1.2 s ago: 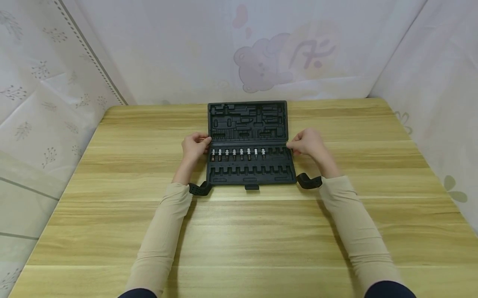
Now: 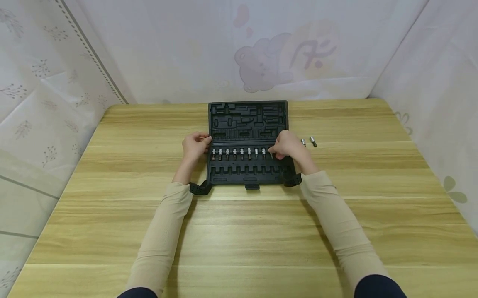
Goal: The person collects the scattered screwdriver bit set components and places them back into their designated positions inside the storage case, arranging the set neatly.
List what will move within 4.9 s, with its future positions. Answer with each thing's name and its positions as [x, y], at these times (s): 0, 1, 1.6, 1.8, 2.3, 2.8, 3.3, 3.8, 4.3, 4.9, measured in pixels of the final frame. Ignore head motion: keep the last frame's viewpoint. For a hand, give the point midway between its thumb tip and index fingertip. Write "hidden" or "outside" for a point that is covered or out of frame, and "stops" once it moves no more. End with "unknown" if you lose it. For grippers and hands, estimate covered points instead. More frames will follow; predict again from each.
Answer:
silver screwdriver bit socket: [313, 142] [313, 142] hidden hidden hidden [313, 142] [313, 143] [312, 143] [310, 143] [299, 147]
right hand: [283, 152] [283, 152] [293, 145] [298, 142] [313, 138] [323, 137] [323, 140] [323, 141] [319, 141] [306, 143]

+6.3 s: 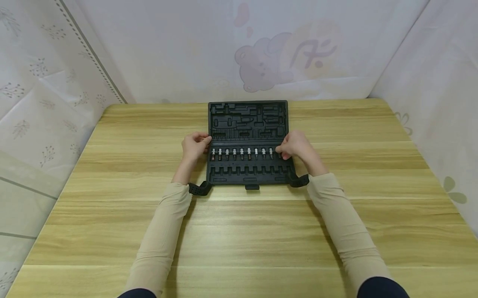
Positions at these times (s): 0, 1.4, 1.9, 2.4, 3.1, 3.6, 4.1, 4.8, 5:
silver screwdriver bit socket: [303, 146] [303, 146] [303, 146] [303, 146] [304, 145] [304, 146] [304, 147] [297, 146] [294, 148]
right hand: [288, 152] [291, 151] [299, 142] [309, 138] [314, 143] [313, 144] [313, 145] [306, 145] [302, 146]

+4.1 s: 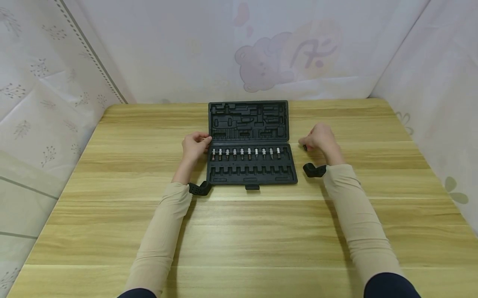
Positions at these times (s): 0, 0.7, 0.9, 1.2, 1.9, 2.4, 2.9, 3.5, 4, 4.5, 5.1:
silver screwdriver bit socket: [304, 147] [298, 146] [294, 148] [289, 150] [286, 153] stops
left hand: [218, 137] [218, 137] [218, 136] [218, 137] [218, 137] [218, 137] [218, 136] [218, 137] [218, 135] [216, 120] [217, 118]
right hand: [313, 145] [306, 145] [302, 146] [299, 150] [298, 151] [298, 149] [297, 150] [296, 150] [296, 141] [295, 115] [297, 114]

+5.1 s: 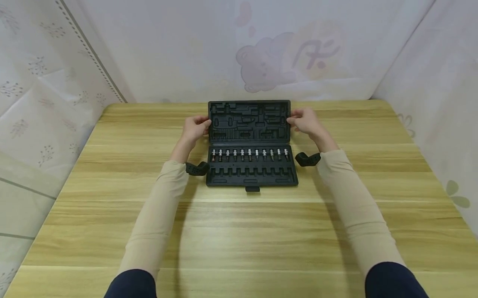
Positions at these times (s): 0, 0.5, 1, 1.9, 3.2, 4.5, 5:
black plastic storage case: [251, 144] [251, 144] [252, 147] [253, 163] stops
left hand: [218, 118] [217, 119] [215, 123] [214, 153] [216, 167] [255, 182] [255, 182]
right hand: [298, 114] [301, 115] [304, 123] [311, 151] [284, 174] [265, 179] [265, 178]

